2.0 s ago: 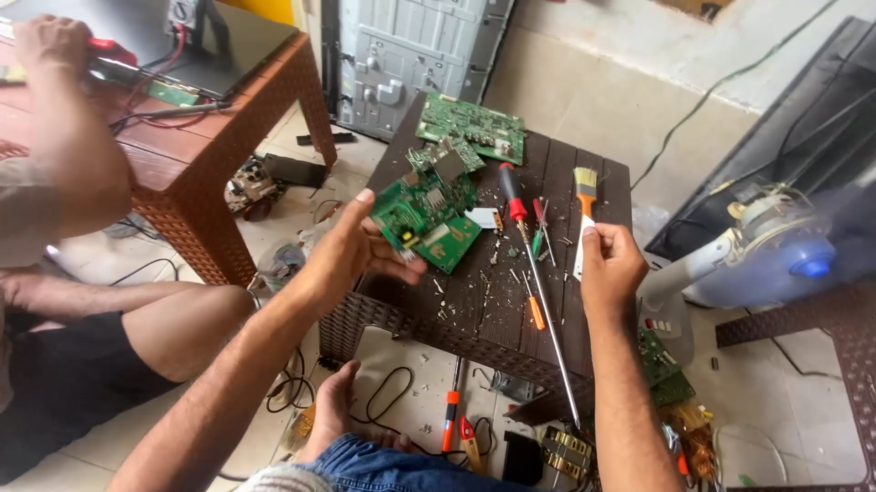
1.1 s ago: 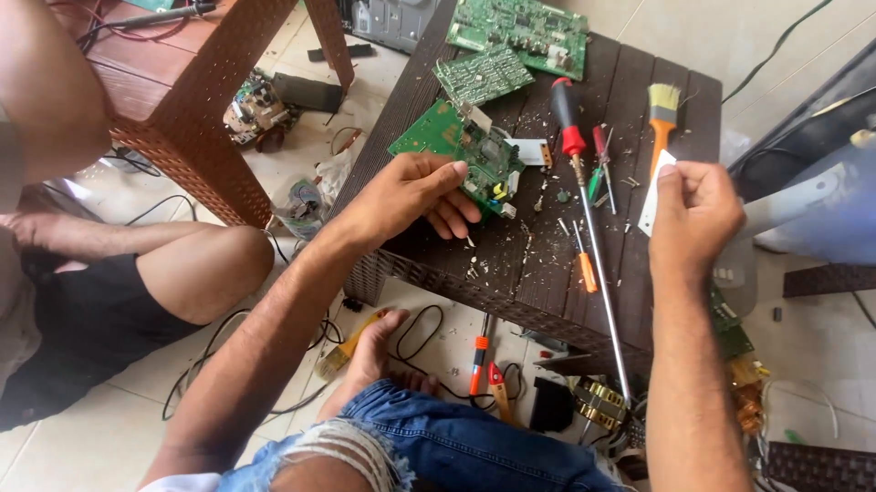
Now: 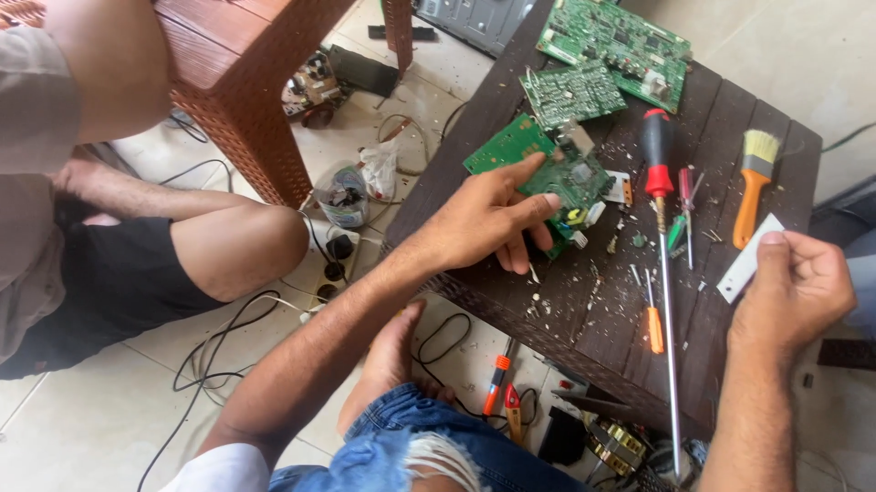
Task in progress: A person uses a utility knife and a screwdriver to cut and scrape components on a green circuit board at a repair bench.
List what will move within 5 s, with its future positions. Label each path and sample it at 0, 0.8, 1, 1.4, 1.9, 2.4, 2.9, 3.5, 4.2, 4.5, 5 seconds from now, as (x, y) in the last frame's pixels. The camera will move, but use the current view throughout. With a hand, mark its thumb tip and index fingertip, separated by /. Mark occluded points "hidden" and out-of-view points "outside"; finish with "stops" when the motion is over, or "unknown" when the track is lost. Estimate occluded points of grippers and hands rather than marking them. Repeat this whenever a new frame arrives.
utility knife blade: (749, 258) (735, 262) (734, 263) (730, 262) (722, 251) (709, 249) stops
green circuit board with yellow transformer: (575, 194) (575, 194) (575, 194) (575, 194) (575, 194) (572, 206) (601, 173) (594, 165) (554, 164) (537, 189) (530, 191)
long metal bracket plate: (616, 187) (616, 187) (616, 187) (616, 187) (636, 176) (653, 166) (648, 123) (650, 133) (614, 116) (600, 136) (601, 151)
left hand: (548, 204)/(541, 156) (550, 226)/(559, 186) (549, 231)/(551, 182) (580, 226)/(600, 211) (609, 190)/(598, 175) (650, 185)/(652, 148) (700, 108)/(669, 78) (699, 70)/(651, 64) (610, 88)/(603, 70) (586, 99)/(592, 66) (591, 96)/(602, 96)
right hand: (775, 243)/(783, 241) (759, 243)/(761, 241) (753, 245)/(759, 242) (749, 243)/(752, 239) (740, 233)/(749, 229) (730, 233)/(735, 228) (736, 236)/(738, 232) (739, 236)/(741, 232) (735, 235)/(735, 232) stops

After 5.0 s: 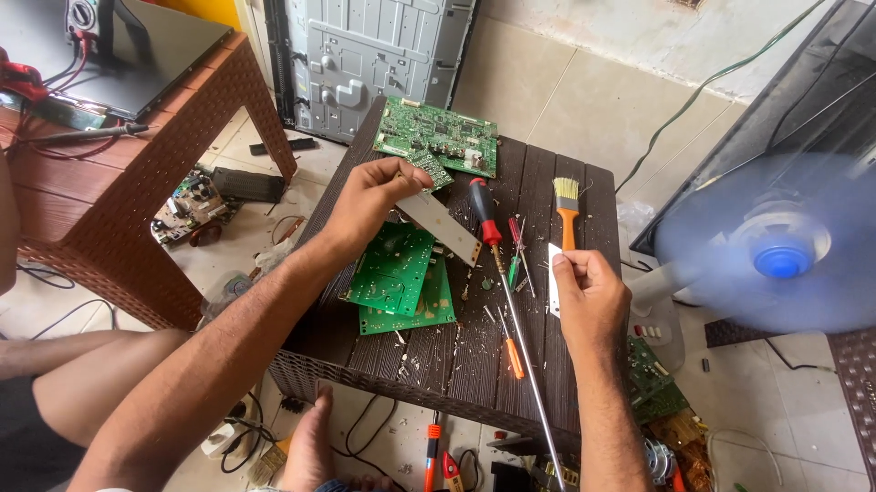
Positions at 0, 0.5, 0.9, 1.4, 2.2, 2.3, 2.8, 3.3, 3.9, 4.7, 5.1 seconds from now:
green circuit board with yellow transformer: (391, 268) (402, 272) (406, 271) (404, 270) (404, 281) stops
long metal bracket plate: (438, 223) (446, 217) (447, 216) (448, 241) (437, 236) (437, 236) (437, 236) (437, 236) (437, 236) hidden hidden
circuit board with brown and green sides: (428, 169) (428, 169) (428, 169) (428, 169) (424, 170) (422, 172) (420, 94) (418, 139) (416, 152) (413, 198) (430, 217)
left hand: (415, 184)/(424, 182) (432, 191)/(430, 196) (429, 209)/(435, 191) (403, 219)/(424, 224) (440, 192)/(417, 158) (440, 217)/(413, 161) (402, 129)/(432, 64) (387, 136)/(439, 104) (382, 120)/(442, 119) (428, 171)/(430, 165) (433, 166)/(468, 157)

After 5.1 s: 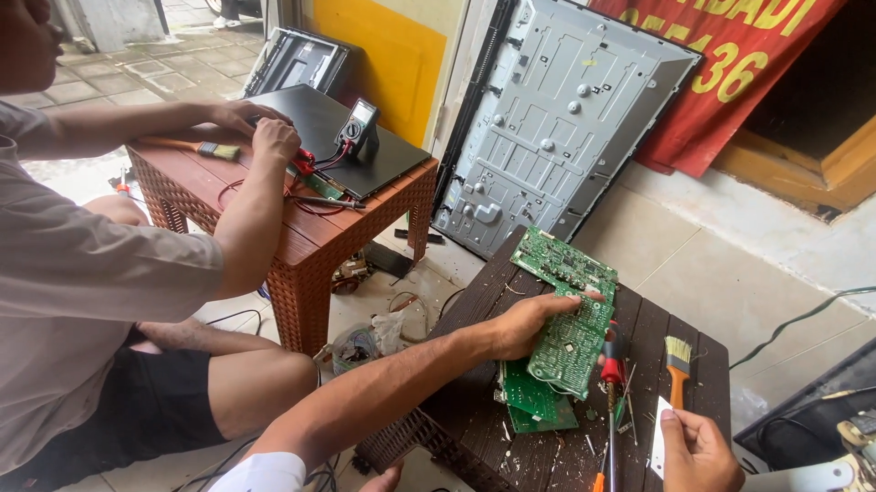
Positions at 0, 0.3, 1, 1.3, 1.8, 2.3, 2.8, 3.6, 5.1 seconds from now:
utility knife blade: (661, 436) (659, 433) (664, 423) (660, 397) (648, 382) (635, 363) (618, 340) (598, 342) (568, 343)
circuit board with brown and green sides: (571, 340) (567, 339) (556, 330) (556, 336) (557, 329) (548, 330) (554, 324) (556, 323) (560, 331)
left hand: (577, 299)/(605, 299) (568, 287)/(602, 300) (544, 268)/(590, 295) (539, 275)/(556, 279) (537, 276)/(544, 285) (528, 271)/(540, 276) (539, 270)/(542, 266) (547, 253)/(542, 269) (554, 269)/(546, 275)
right hand: (669, 421)/(678, 422) (667, 418)/(674, 419) (672, 417)/(680, 412) (672, 395)/(681, 384) (667, 333)/(675, 319) unknown

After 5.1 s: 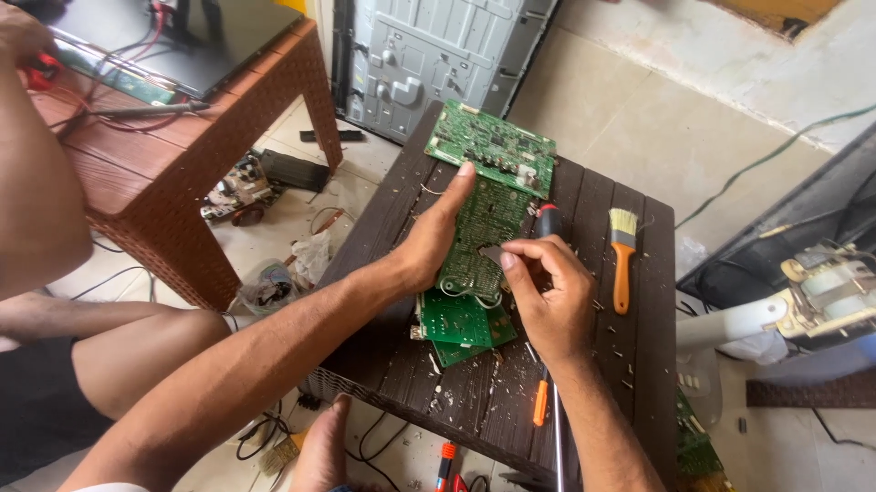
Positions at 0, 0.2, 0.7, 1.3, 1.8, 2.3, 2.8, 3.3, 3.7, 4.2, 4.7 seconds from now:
utility knife blade: (493, 254) (493, 257) (494, 258) (496, 260) (498, 258) (502, 257) (496, 258) (500, 256) (497, 257) (503, 246) (525, 236)
left hand: (466, 165)/(467, 169) (461, 163)/(469, 174) (462, 177)/(478, 168) (465, 180)/(482, 170) (462, 180)/(484, 175) (462, 180)/(486, 177) (458, 178)/(483, 179) (457, 179)/(481, 175) (461, 178)/(482, 173) (462, 174)/(475, 174) (475, 184)/(481, 173)
right hand: (507, 255)/(504, 251) (502, 257)/(500, 252) (504, 265)/(504, 255) (505, 268)/(506, 256) (506, 266)/(508, 256) (512, 266)/(514, 254) (505, 266)/(506, 256) (510, 262)/(513, 252) (508, 264)/(509, 254) (513, 255)/(509, 246) (539, 241)/(538, 233)

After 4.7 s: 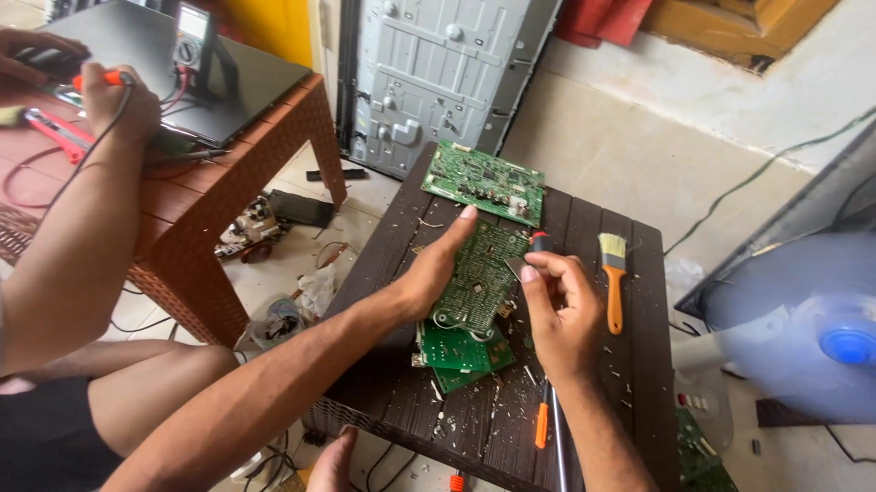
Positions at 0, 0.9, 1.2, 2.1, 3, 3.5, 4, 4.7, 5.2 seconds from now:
right hand: (529, 269)/(528, 261) (535, 264)/(532, 260) (534, 268)/(527, 266) (535, 266)/(529, 269) (533, 267)/(526, 268) (529, 267)/(524, 268) (546, 263)/(540, 265) stops

